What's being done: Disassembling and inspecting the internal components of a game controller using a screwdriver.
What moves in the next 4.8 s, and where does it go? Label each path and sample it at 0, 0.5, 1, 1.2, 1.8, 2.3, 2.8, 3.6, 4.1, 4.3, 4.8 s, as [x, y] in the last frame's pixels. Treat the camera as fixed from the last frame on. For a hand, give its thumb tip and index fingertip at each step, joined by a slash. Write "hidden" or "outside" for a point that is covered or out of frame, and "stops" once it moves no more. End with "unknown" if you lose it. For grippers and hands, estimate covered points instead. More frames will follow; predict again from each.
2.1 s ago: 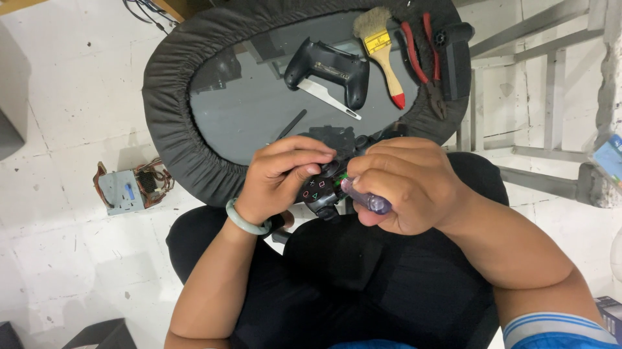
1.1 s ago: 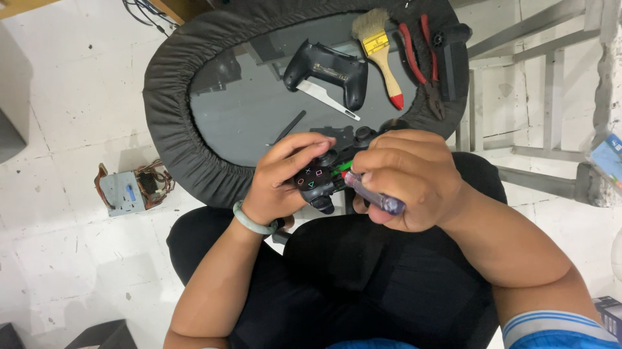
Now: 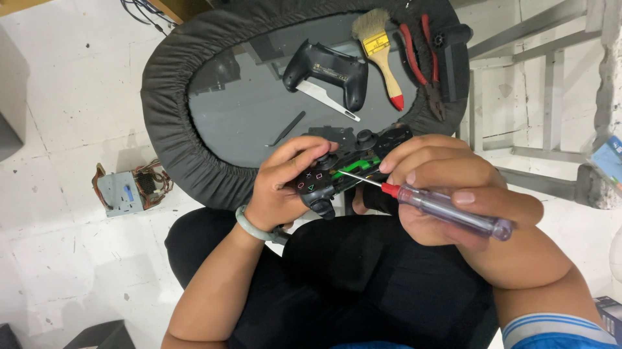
black game controller with exposed green circuit board: [352, 166] [353, 164] [354, 140] [347, 133] [341, 95] [322, 104] [326, 129] [293, 79] [295, 81] [298, 82] [293, 88]
screwdriver with clear purple handle: [428, 202] [435, 187] [448, 57] [411, 77] hidden hidden hidden [352, 77] [358, 64] [358, 78] [358, 73]
left hand: [332, 183]/[328, 146] [333, 187]/[326, 147] [323, 156]/[333, 147] [321, 149]/[327, 145] [335, 165]/[320, 109] [313, 135]/[295, 108] [285, 118]/[273, 85] [244, 99]/[232, 72] [244, 102]/[237, 73] [247, 102]/[237, 73] [239, 116]/[229, 80]
right hand: [475, 241]/[469, 200] [485, 223]/[473, 180] [478, 38]/[471, 36] [408, 38]/[392, 57] [345, 88]/[346, 37] [331, 101]/[313, 51] [326, 126]/[301, 84] [313, 104]/[329, 46] [350, 77]/[343, 42] [322, 98]/[333, 54] [342, 85]/[334, 43]

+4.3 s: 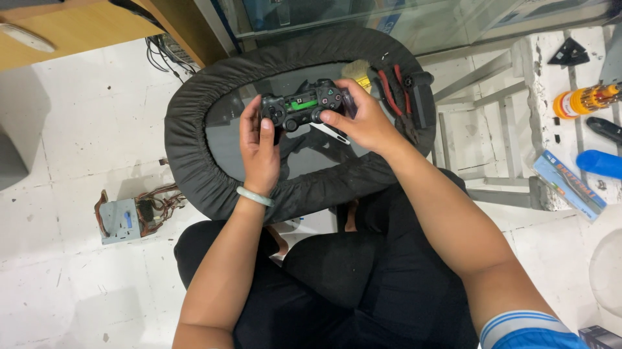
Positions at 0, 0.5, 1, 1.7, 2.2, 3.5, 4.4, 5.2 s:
black game controller with exposed green circuit board: [302, 107] [300, 108] [299, 109] [299, 113] [313, 135] stops
left hand: [261, 120]/[254, 100] [257, 128]/[250, 102] [258, 126]/[250, 99] [258, 136]/[243, 102] [311, 164]/[305, 135] [315, 164]/[308, 123] stops
right hand: [322, 118]/[330, 87] [338, 105]/[331, 77] [322, 124]/[330, 71] [343, 127]/[337, 69] [332, 145]/[335, 74] [329, 144]/[336, 82] [330, 149]/[337, 84] [331, 146]/[339, 86]

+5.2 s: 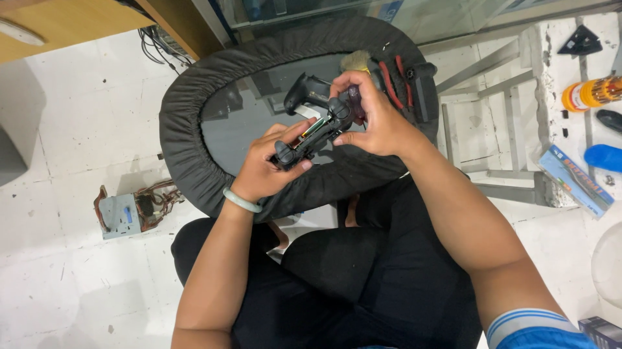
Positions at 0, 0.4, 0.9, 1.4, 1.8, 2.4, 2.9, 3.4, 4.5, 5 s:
black game controller with exposed green circuit board: [312, 135] [313, 135] [306, 122] [307, 122] [305, 122] [298, 114] [269, 115] [299, 119] [302, 129] [302, 129]
screwdriver with clear purple handle: [355, 105] [356, 105] hidden hidden hidden hidden [371, 94] [355, 117] [351, 157] [345, 156]
left hand: [315, 163]/[307, 123] [315, 162]/[307, 123] [277, 141]/[270, 112] [295, 145]/[276, 104] [294, 142]/[277, 107] [253, 110]/[264, 106] [237, 113]/[224, 104] [258, 131]/[248, 134] [285, 150]/[270, 132] [285, 151]/[270, 133]
right hand: [329, 143]/[337, 80] [328, 142]/[338, 82] [321, 145]/[319, 105] [320, 132]/[333, 124] [317, 137]/[324, 122] [308, 127]/[331, 120] [344, 81]/[345, 69] [319, 119]/[332, 120] [333, 151]/[335, 144] [328, 146]/[329, 144]

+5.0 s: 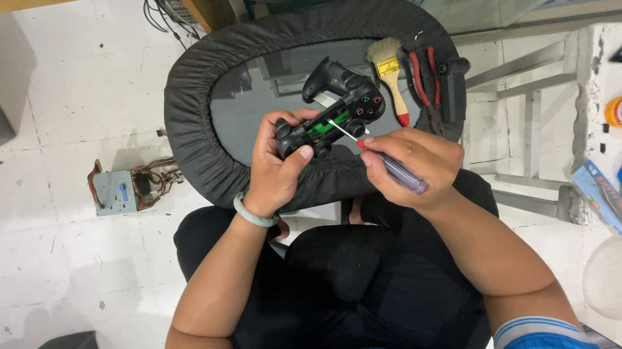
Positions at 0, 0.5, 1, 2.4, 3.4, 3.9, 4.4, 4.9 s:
black game controller with exposed green circuit board: [330, 123] [331, 123] [332, 121] [354, 127] [317, 118] [323, 116] [323, 112] [316, 114]
screwdriver with clear purple handle: [383, 160] [381, 163] [378, 162] [382, 108] [348, 119] [353, 115] [348, 115] [346, 114]
left hand: [311, 146]/[294, 124] [312, 146]/[295, 126] [313, 141]/[299, 122] [340, 149]/[322, 128] [315, 121]/[290, 97] [320, 118]/[299, 93] [319, 118]/[299, 93] [313, 119]/[279, 78]
right hand: [364, 147]/[366, 145] [362, 149]/[362, 149] [361, 145]/[362, 149] [352, 109]/[347, 114] [317, 132]/[333, 125] [318, 121]/[346, 129] [322, 121]/[335, 119] [319, 121]/[337, 111]

